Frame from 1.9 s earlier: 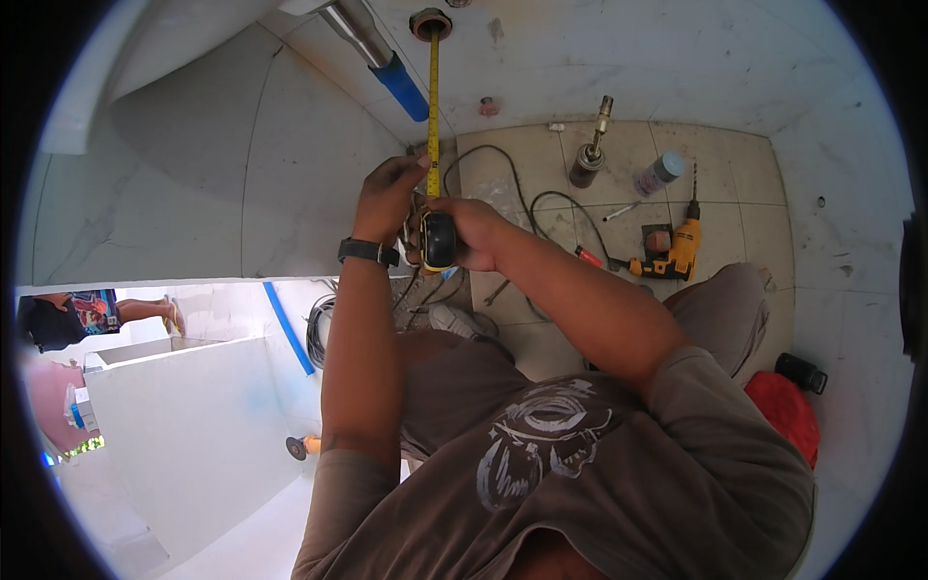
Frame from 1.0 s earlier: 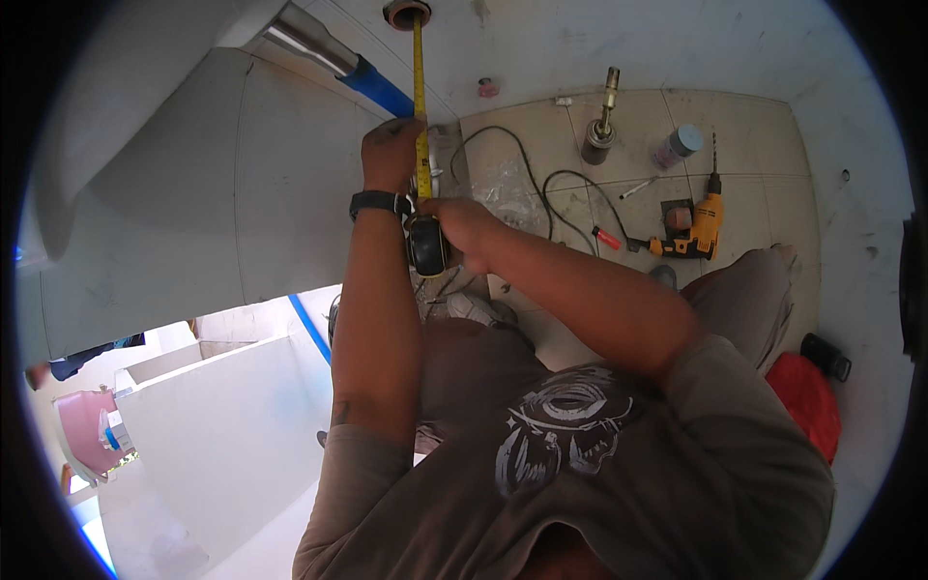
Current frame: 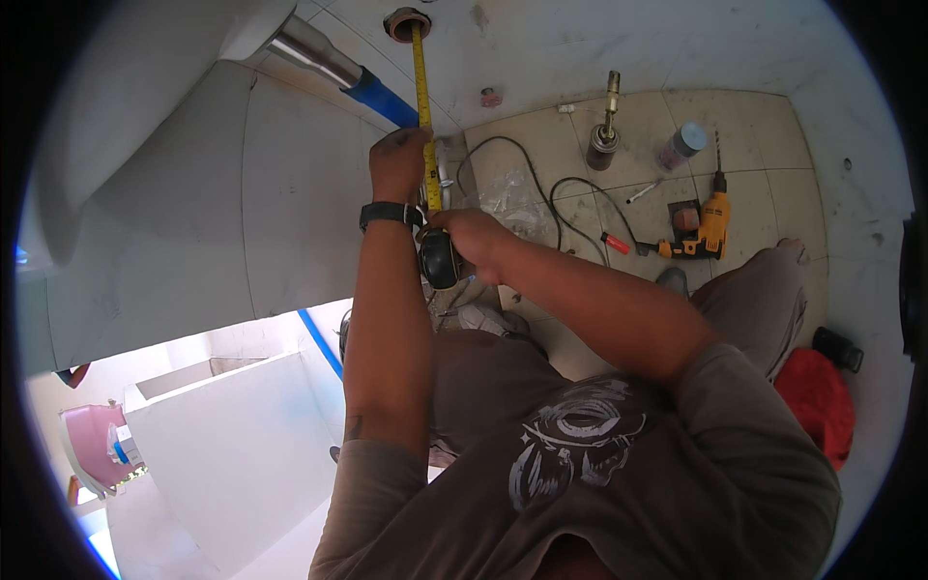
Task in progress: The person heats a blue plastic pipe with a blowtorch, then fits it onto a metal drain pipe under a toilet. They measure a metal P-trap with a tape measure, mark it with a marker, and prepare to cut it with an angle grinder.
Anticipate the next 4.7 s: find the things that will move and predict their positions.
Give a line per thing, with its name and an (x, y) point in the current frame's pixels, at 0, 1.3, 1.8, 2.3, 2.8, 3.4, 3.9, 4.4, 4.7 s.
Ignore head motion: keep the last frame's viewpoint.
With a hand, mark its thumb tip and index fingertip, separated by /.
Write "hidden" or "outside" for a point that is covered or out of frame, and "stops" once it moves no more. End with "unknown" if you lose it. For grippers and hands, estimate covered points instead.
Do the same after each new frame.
yellow and black tape measure: (439, 258) (426, 270) (427, 268) (456, 257) (467, 251) (611, 303) (600, 345) (576, 394) (583, 394)
chrome P-trap pipe: (439, 177) (439, 183) (440, 181) hidden hidden (455, 272) (408, 428) (418, 435) (422, 440)
left hand: (426, 128)/(426, 132) (419, 138)/(417, 142) (420, 137)/(418, 143) (434, 126)/(433, 133) (439, 120)/(438, 129) (411, 229)/(392, 175) (332, 439)/(349, 411) (417, 459)/(352, 436) (430, 454)/(347, 439)
right hand: (428, 218)/(418, 232) (425, 234)/(411, 249) (422, 230)/(410, 243) (439, 214)/(426, 229) (453, 212)/(438, 230) (604, 258)/(595, 275) (557, 313)/(557, 328) (525, 378)/(538, 388) (533, 379)/(550, 386)

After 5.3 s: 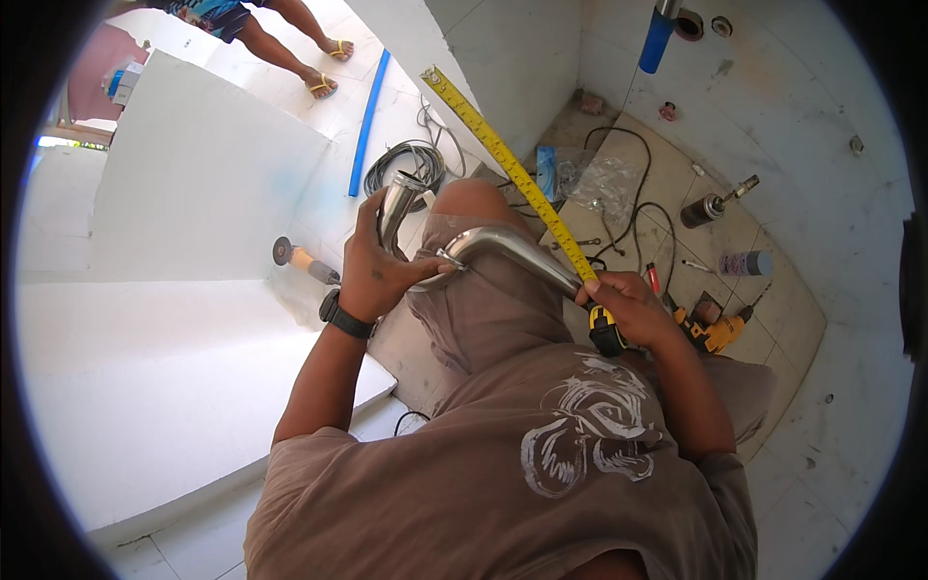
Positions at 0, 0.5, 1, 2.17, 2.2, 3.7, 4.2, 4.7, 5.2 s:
yellow and black tape measure: (605, 332) (642, 354) (638, 360) (639, 347) (641, 347) (652, 334) (633, 333) (644, 328) (645, 345)
chrome P-trap pipe: (460, 248) (457, 254) (458, 256) (467, 264) (468, 263) (463, 256) (477, 259) (474, 257) (460, 258)
left hand: (452, 268)/(384, 191) (394, 214)/(403, 211) (397, 219)/(391, 202) (407, 216)/(397, 198) (409, 211)/(400, 196) (413, 191)/(414, 186) (430, 199)/(419, 185) (437, 190)/(411, 143) (572, 265)/(553, 254)
right hand: (588, 284)/(582, 307) (623, 313)/(623, 330) (611, 323)/(615, 335) (624, 310)/(627, 314) (624, 310)/(627, 315) (596, 302)/(585, 295) (603, 296)/(607, 302) (600, 294)/(605, 300) (599, 294)/(602, 287)

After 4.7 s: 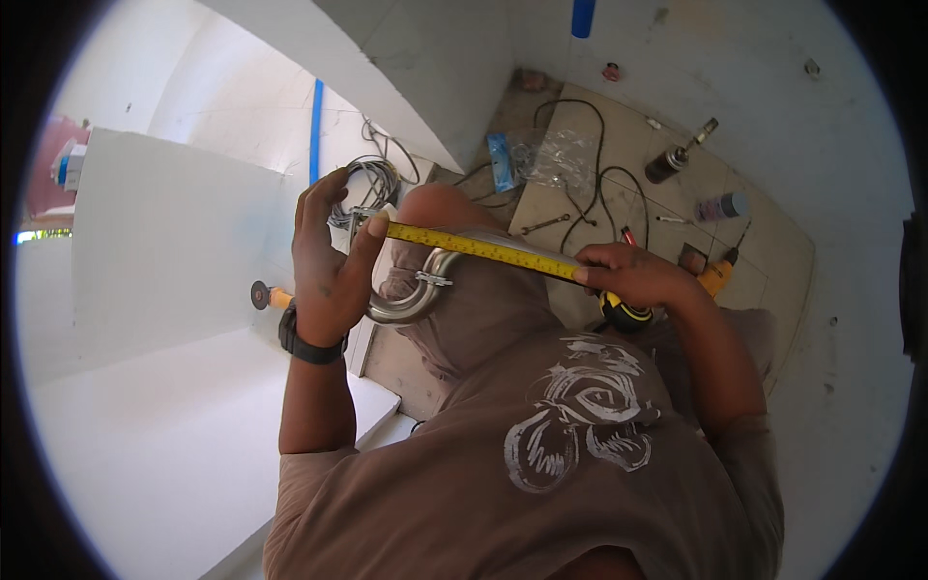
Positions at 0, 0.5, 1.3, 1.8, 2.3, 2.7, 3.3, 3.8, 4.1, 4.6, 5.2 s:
yellow and black tape measure: (624, 310) (621, 318) (621, 316) (621, 314) (620, 312) (620, 312) (611, 286) (620, 293) stops
chrome P-trap pipe: (436, 270) (426, 271) (429, 272) (427, 274) (426, 275) (425, 277) (541, 123) (590, 170) (588, 182) (598, 219) (592, 245)
white marker pen: (673, 219) (673, 219) (673, 219) (673, 219) (673, 219) (673, 219) (673, 219) (673, 219) (658, 227) (670, 157) (662, 160)
left hand: (383, 212)/(349, 168) (540, 253)/(521, 244) (535, 258)/(526, 246) (539, 253)/(518, 239) (537, 255)/(514, 241) (536, 254)/(514, 239) (574, 130)/(540, 126) (626, 140)/(602, 161) (615, 153)/(599, 173) (631, 153)/(630, 178) (618, 163)/(638, 181)
right hand: (577, 274)/(584, 278) (575, 276)/(578, 267) (574, 273)/(576, 258) (574, 274)/(576, 259) (574, 273)/(574, 255) (572, 275)/(575, 252) (590, 268)/(603, 257) (652, 224)/(656, 220) (655, 230)/(657, 223) (653, 158)/(645, 159) (638, 158)/(634, 163)

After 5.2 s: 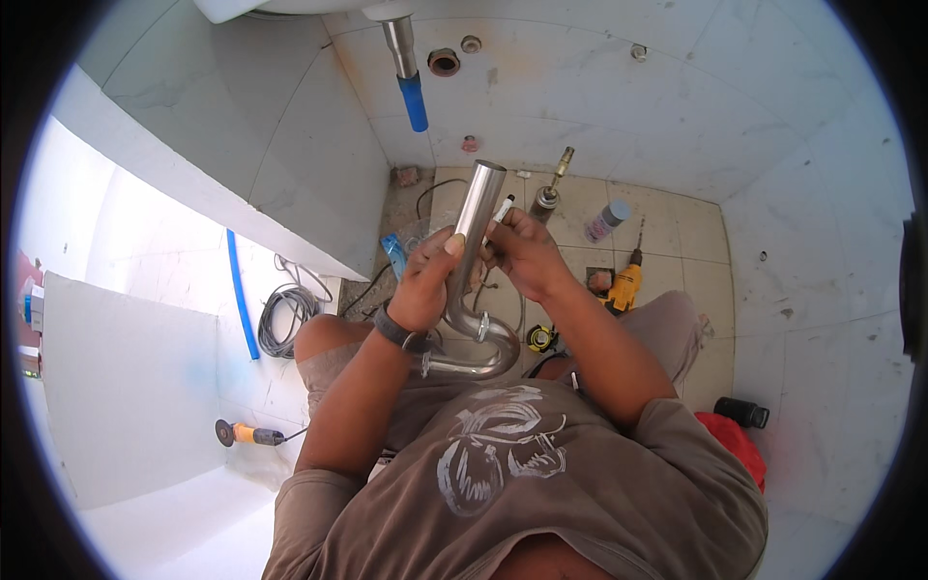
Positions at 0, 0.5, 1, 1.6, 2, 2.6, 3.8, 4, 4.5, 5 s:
chrome P-trap pipe: (460, 312) (445, 320) (428, 327) (424, 332) (425, 333) (427, 335) (500, 369) (504, 371) (515, 346) (451, 303)
white marker pen: (499, 217) (623, 179) (555, 238) (540, 252) (544, 257) (543, 264) (541, 247) (523, 254) (521, 244) (567, 260)
left hand: (455, 239)/(484, 245) (468, 270)/(471, 284) (484, 263)/(469, 285) (479, 265)/(466, 286) (482, 266)/(467, 285) (484, 275)/(465, 290) (485, 363)/(497, 341) (487, 356)/(486, 347) (499, 338)/(502, 326) (456, 259)/(444, 264)
right hand: (486, 223)/(486, 227) (620, 172)/(619, 176) (535, 243)/(531, 241) (518, 258)/(516, 250) (520, 265)/(520, 255) (522, 271)/(522, 265) (532, 231)/(534, 249) (511, 243)/(519, 261) (512, 235)/(510, 251) (572, 249)/(567, 258)

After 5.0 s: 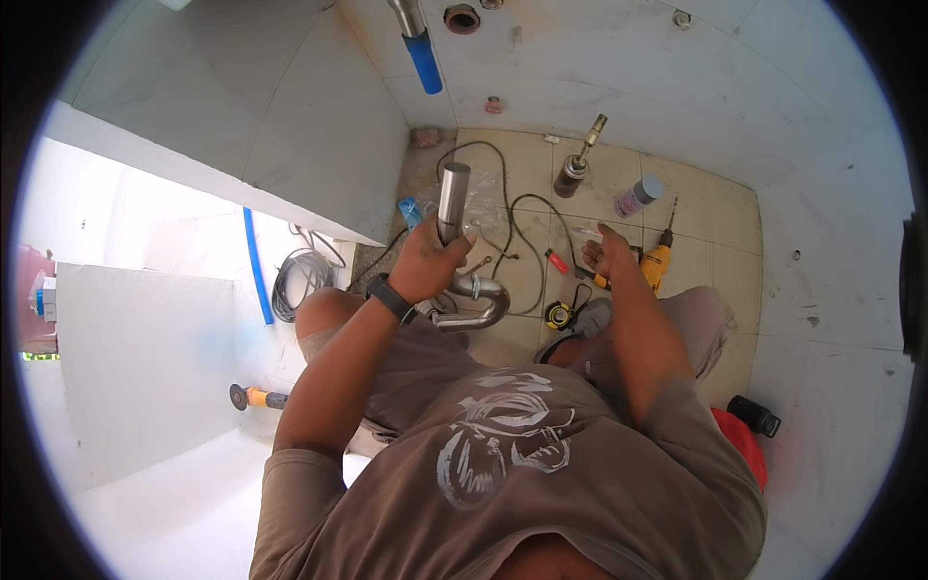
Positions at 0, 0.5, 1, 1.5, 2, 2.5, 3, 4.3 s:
chrome P-trap pipe: (461, 281) (461, 240) (400, 260) (230, 373) (306, 369) (341, 392) hidden hidden
left hand: (468, 235)/(456, 239) (454, 213)/(453, 209) (375, 268)/(384, 244) (211, 371)/(221, 368) (317, 377)/(318, 388) (351, 409)/(345, 416) (414, 415)/(410, 420) (368, 298)/(346, 305)
right hand: (599, 224)/(593, 233) (506, 250)/(500, 249) (473, 278)/(471, 237) (538, 259)/(543, 246) (501, 260)/(507, 243) (484, 261)/(490, 241) (525, 289)/(540, 268) (508, 308)/(518, 289)

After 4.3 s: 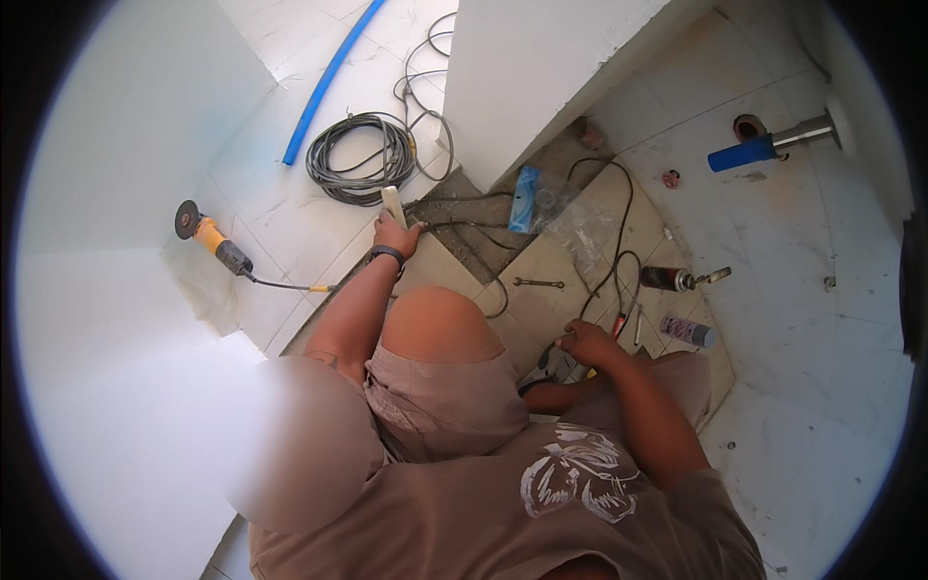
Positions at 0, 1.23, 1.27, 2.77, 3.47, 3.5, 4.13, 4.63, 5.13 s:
cream power strip: (394, 210) (270, 154) stops
clear plastic bag with blue label: (563, 215) (563, 215) (563, 215) (544, 282) (162, 291) (173, 286) hidden hidden hidden
yellow corded power drill: (627, 373) (627, 373) (627, 373) (627, 373) (627, 373) (627, 373) (637, 381) (688, 402) (785, 433)
left hand: (417, 222)/(384, 208) (420, 291)/(413, 268) (416, 293)/(408, 269) (518, 289)/(519, 266) (133, 258)/(122, 251) (153, 245)/(142, 233) (461, 292)/(451, 246) (540, 299)/(543, 252) (667, 499)/(704, 436)
right hand: (558, 345)/(569, 331) (571, 319)/(579, 303) (572, 314)/(582, 297) (622, 333)/(622, 304) (672, 366)/(673, 362) (668, 374)/(668, 372) (620, 367)/(611, 370) (689, 420)/(685, 414) (754, 498)/(750, 474)

